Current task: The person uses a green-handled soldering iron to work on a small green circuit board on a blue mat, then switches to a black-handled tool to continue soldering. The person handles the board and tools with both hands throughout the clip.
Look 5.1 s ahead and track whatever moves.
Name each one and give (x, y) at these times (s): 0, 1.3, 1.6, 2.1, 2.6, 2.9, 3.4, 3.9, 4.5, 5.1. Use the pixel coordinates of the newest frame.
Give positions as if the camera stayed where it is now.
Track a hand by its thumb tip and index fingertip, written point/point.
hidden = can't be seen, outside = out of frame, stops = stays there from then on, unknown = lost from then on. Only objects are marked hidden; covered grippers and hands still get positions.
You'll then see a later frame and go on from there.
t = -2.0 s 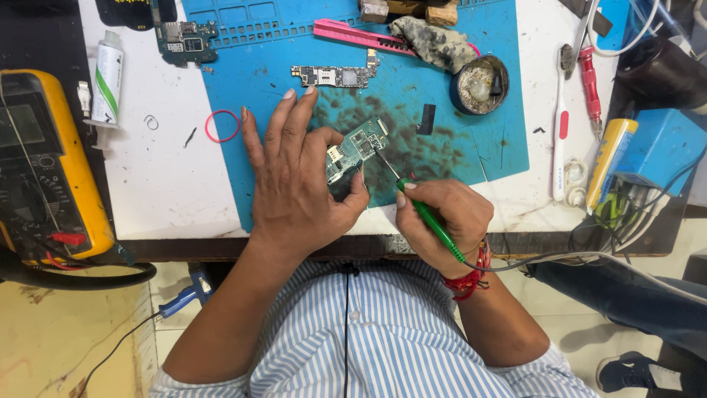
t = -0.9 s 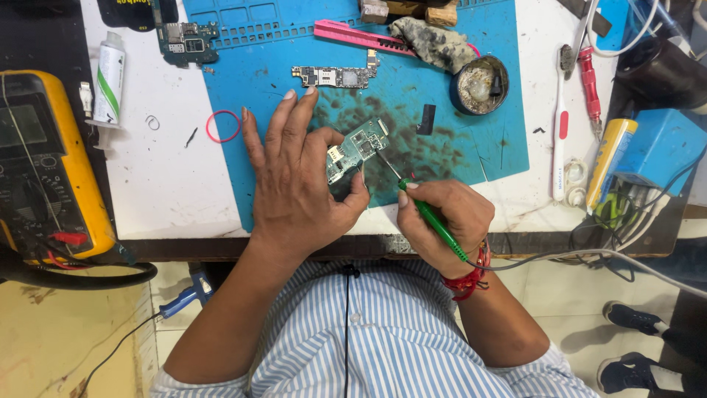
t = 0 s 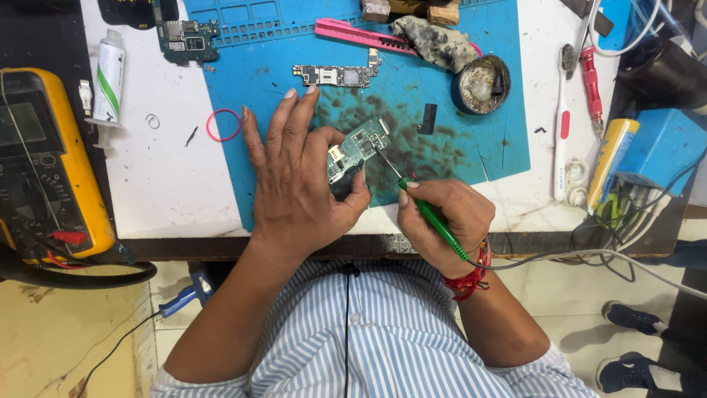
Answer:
right hand: (404, 194)/(414, 187) (403, 196)/(413, 187) (403, 194)/(413, 187) (406, 192)/(416, 187) (402, 195)/(414, 188) (403, 194)/(414, 187) (403, 193)/(414, 186) (417, 188)/(430, 180) (411, 187)/(426, 180) (408, 190)/(422, 182)

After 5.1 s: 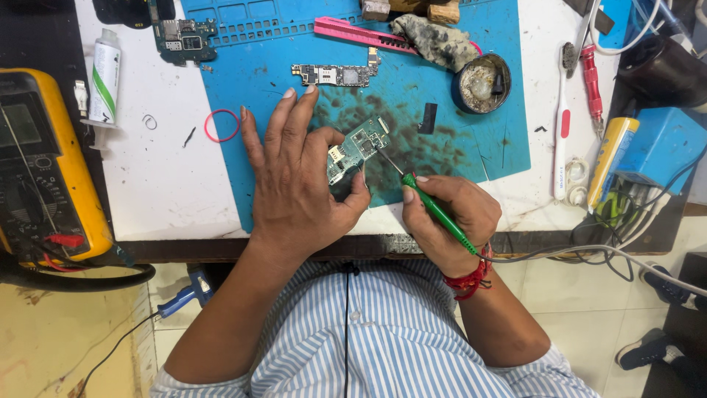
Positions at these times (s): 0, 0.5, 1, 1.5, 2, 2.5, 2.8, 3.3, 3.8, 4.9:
long green circuit board: (357, 149) (357, 150) (357, 150) (357, 150) (356, 150) (356, 149) (357, 149) (357, 150) (357, 150) (372, 150)
left hand: (360, 175)/(333, 143) (359, 173)/(334, 144) (360, 174)/(334, 144) (359, 174)/(334, 143) (360, 175)/(335, 144) (360, 175)/(335, 144) (360, 174)/(334, 144) (360, 174)/(334, 144) (359, 175)/(334, 143) (350, 191)/(333, 154)

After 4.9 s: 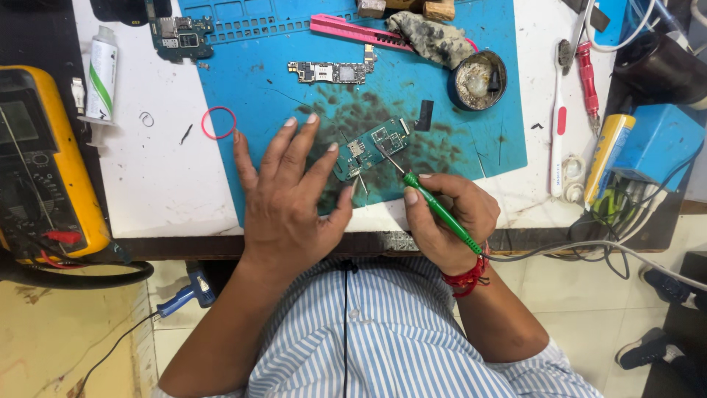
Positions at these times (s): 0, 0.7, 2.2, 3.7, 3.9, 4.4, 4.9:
long green circuit board: (370, 149) (374, 123) stops
left hand: (348, 191)/(331, 153) (359, 183)/(349, 164) (361, 182)/(356, 171) stops
right hand: (413, 188)/(427, 178) (406, 192)/(417, 186) (401, 197)/(412, 190) (411, 189)/(422, 184) (409, 187)/(419, 179) stops

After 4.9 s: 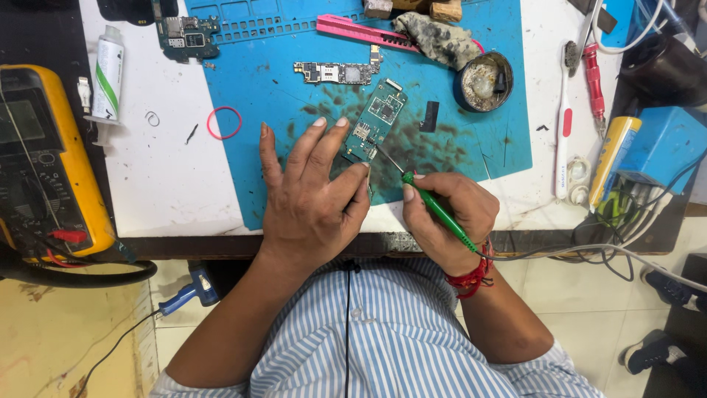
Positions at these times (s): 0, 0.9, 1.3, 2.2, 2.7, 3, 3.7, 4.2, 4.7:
left hand: (365, 183)/(360, 172) (366, 174)/(345, 129) (362, 178)/(351, 129) stops
right hand: (410, 186)/(420, 178) (425, 183)/(435, 174) (417, 186)/(427, 181) (414, 186)/(422, 179) (409, 190)/(417, 184) (405, 192)/(415, 186) stops

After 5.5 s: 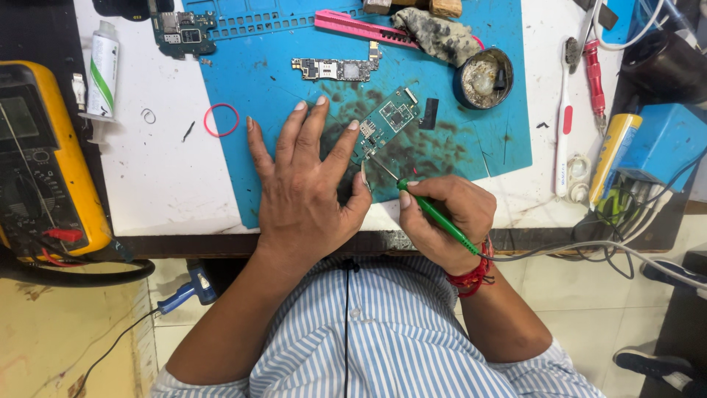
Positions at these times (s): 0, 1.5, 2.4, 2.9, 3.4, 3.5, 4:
green-handled soldering iron: (433, 213) (492, 220) (431, 208) (381, 157) (490, 151) (502, 159) (517, 136)
long green circuit board: (384, 125) (381, 124) (379, 129) (374, 77) (391, 100) (391, 100) (385, 83)
dark circuit board with flex cable: (183, 33) (183, 33) (190, 39) (200, 73) (352, 167) (369, 175) (396, 172)
narrow silver phone logic board: (335, 70) (335, 70) (335, 70) (324, 60) stops
pink utility knife: (365, 29) (365, 29) (365, 29) (358, 13) (366, 16) (366, 16) hidden
left hand: (360, 179)/(351, 130) (362, 176)/(343, 126) (210, 59)/(155, 7) (159, 82)/(191, 60) (328, 164)/(339, 135) (348, 166)/(361, 139) (408, 207)/(396, 112)
right hand: (405, 193)/(415, 187) (466, 195)/(461, 186) (402, 196)/(413, 168) (339, 171)/(364, 101) (477, 136)/(487, 94) (498, 141)/(507, 102) (483, 127)/(520, 96)

